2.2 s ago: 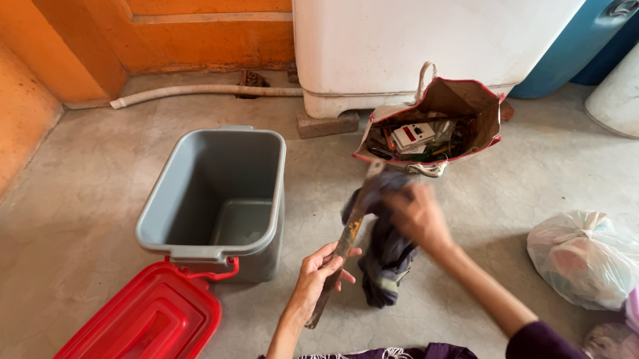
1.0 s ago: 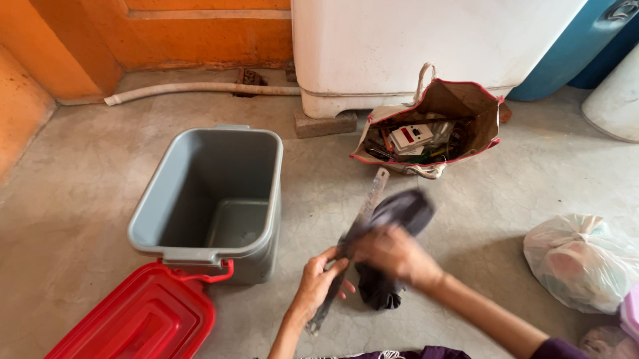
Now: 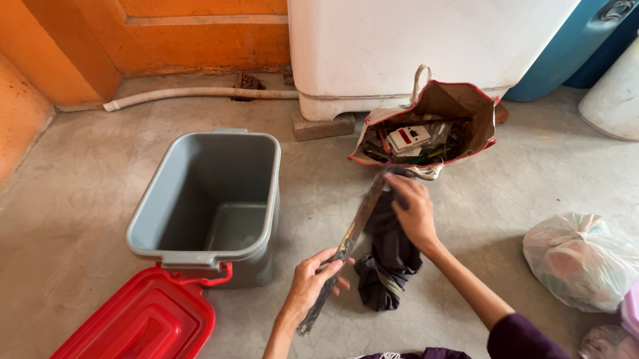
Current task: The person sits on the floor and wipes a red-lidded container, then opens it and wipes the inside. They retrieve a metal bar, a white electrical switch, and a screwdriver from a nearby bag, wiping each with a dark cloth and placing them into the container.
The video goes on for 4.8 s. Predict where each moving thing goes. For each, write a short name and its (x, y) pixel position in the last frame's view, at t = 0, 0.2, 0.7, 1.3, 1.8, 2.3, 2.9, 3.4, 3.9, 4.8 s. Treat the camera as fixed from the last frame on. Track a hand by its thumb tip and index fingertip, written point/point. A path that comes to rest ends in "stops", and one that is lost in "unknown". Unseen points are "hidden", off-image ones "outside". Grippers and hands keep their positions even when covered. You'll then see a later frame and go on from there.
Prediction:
flat rusty metal bar: (346, 247) (325, 229) (326, 225) (292, 255) (314, 241) (332, 239) (345, 229) (341, 229) (347, 229) (341, 230)
dark cloth: (389, 247) (381, 261) (379, 288) (384, 252) (373, 267) (355, 271) (360, 272) (377, 262) (352, 273) (373, 266)
left hand: (339, 263)/(346, 251) (329, 246)/(330, 234) (340, 248)/(335, 238) (297, 240)/(301, 231) (285, 242)/(291, 233) (298, 238)/(300, 230) (303, 242)/(317, 230) (293, 243)/(309, 232) stops
right hand: (395, 203)/(389, 176) (376, 226)/(375, 204) (350, 265)/(355, 254) (336, 266)/(329, 242) (383, 235)/(377, 213) (364, 247)/(359, 224) (366, 241)/(355, 218) (406, 224)/(399, 205) (368, 251)/(352, 232) (413, 238)/(409, 219)

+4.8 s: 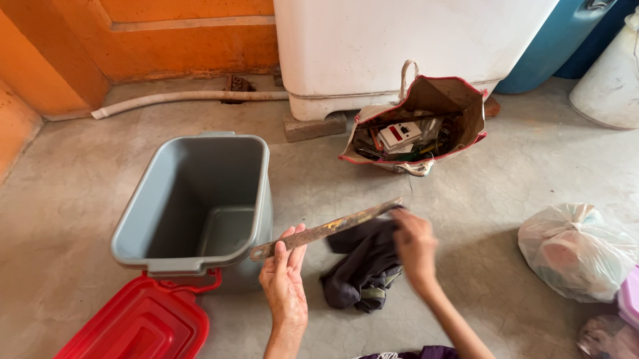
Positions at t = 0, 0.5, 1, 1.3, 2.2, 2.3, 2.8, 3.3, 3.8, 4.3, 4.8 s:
flat rusty metal bar: (329, 228) (372, 253) (373, 232) (360, 227) (340, 223) (335, 223) (343, 221) (339, 227) (325, 239) (332, 229) (326, 218)
dark cloth: (364, 263) (350, 259) (377, 266) (372, 258) (346, 268) (369, 258) (368, 255) (373, 257) (342, 272) (360, 262) (364, 253)
left hand: (280, 244)/(294, 232) (358, 287)/(382, 286) (327, 261)/(334, 247) (313, 243)/(326, 233) (276, 235)/(299, 226) (267, 234)/(290, 227) (299, 238)/(313, 223) (275, 233)/(298, 221) (273, 240)/(290, 227) (284, 231)/(293, 232) (277, 236)/(294, 237)
right hand: (404, 234)/(399, 215) (385, 217)/(374, 224) (411, 218)/(408, 213) (357, 257)/(347, 238) (372, 232)/(358, 214) (402, 215)/(390, 193) (332, 268)/(315, 243) (409, 214)/(401, 194) (350, 250)/(331, 228) (375, 230)/(360, 220) (313, 250)/(296, 223)

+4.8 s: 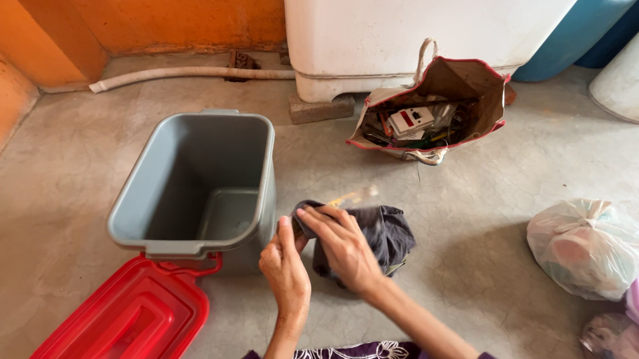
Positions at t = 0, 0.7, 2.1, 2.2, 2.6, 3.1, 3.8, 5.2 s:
flat rusty metal bar: (334, 203) (330, 204) (333, 225) (335, 221) (356, 220) (297, 208) (180, 176) (235, 209)
dark cloth: (374, 241) (374, 239) (348, 262) (350, 260) (369, 257) stops
left hand: (284, 221)/(301, 222) (273, 222)/(296, 216) (274, 220)/(295, 214) (277, 222)/(289, 212) (293, 225)/(311, 215) (226, 208)/(246, 197) (191, 126)/(199, 134) (226, 214)/(232, 212)
right hand: (321, 236)/(305, 208) (333, 230)/(312, 205) (355, 240)/(347, 218) (364, 241)/(348, 213) (340, 254)/(323, 228) (415, 222)/(406, 199) (414, 231)/(401, 208) (406, 239)/(395, 218)

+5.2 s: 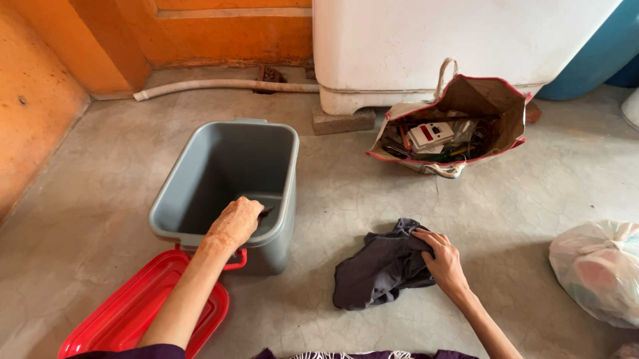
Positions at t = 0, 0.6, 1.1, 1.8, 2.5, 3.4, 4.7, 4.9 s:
flat rusty metal bar: (264, 213) hidden hidden hidden (249, 231) stops
dark cloth: (386, 265) (394, 254) (421, 226) (407, 233) (410, 272) (387, 272) (395, 269) (383, 279)
white electrical switch: (430, 135) (430, 135) (444, 120) (452, 118) (407, 232) (370, 243) (360, 245) (353, 246)
left hand: (253, 218)/(258, 217) (329, 171)/(329, 158) (436, 144)/(427, 120) (437, 138)/(437, 110) (382, 251)/(369, 215) (365, 249)/(353, 225) (331, 238)/(367, 235) (331, 233)/(365, 232)
right hand: (425, 253)/(415, 232) (439, 218)/(433, 199) (443, 212)/(446, 199) (438, 231)/(436, 210) (453, 207)/(442, 194) (400, 222)/(380, 199) (409, 208)/(406, 198) (387, 243)/(369, 224)

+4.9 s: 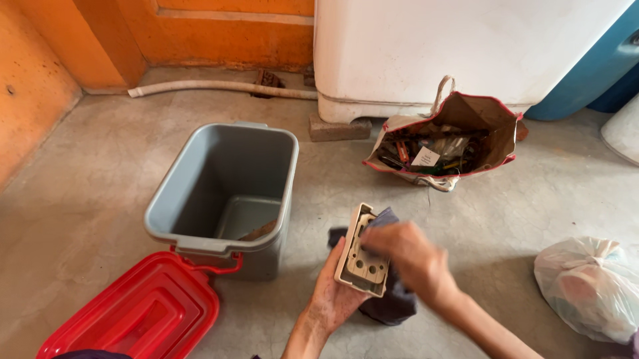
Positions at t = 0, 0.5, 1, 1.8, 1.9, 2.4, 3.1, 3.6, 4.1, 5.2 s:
dark cloth: (389, 284) (379, 296) (385, 292) (392, 277) (382, 282) (382, 264) (382, 290) (380, 291) (375, 287) (384, 282)
white electrical switch: (364, 251) (361, 255) (366, 259) (363, 261) (362, 260) (357, 266) (351, 265) (350, 258) (342, 261) (349, 268)
left hand: (340, 238)/(372, 239) (335, 245)/(366, 245) (341, 246)/(372, 245) (345, 245)/(368, 251) (345, 244)/(369, 246) (345, 246)/(365, 250) (333, 248)/(360, 258) (338, 252)/(352, 251) (317, 240)/(348, 243) (321, 242)/(352, 243)
right hand: (393, 250)/(377, 231) (393, 252)/(374, 227) (390, 239)/(380, 216) (419, 240)/(415, 236) (400, 289)/(383, 274) (380, 311)/(357, 288) (386, 248)/(368, 234) (372, 260)/(357, 242) (378, 269)/(353, 252) (366, 252)/(360, 235)

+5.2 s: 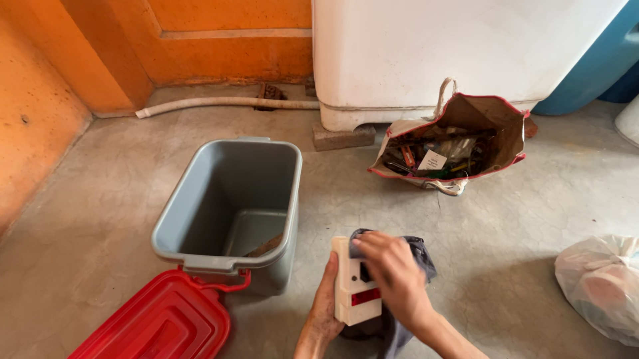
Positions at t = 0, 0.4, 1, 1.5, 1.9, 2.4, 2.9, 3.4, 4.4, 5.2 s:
dark cloth: (391, 294) (389, 303) (391, 306) (386, 304) (382, 299) (382, 298) (390, 301) (391, 304) (389, 305) (394, 311)
white electrical switch: (356, 279) (355, 287) (351, 287) (353, 265) (353, 234) (344, 237) (362, 260) (360, 257) (357, 255) (375, 274)
left hand: (327, 254)/(359, 253) (356, 278)/(363, 245) (341, 276)/(357, 251) (325, 244)/(352, 235) (326, 220)/(353, 216) (324, 232)/(341, 227) (337, 250)/(366, 249) (335, 250)/(367, 250) (349, 250)/(339, 231) (370, 268)/(357, 242)
right hand: (371, 263)/(364, 246) (370, 288)/(366, 276) (381, 260)/(373, 248) (371, 248)/(370, 221) (382, 252)/(369, 231) (379, 291)/(361, 264) (402, 260)/(396, 251) (398, 303)/(375, 284) (371, 296)/(364, 283) (391, 281)/(387, 273)

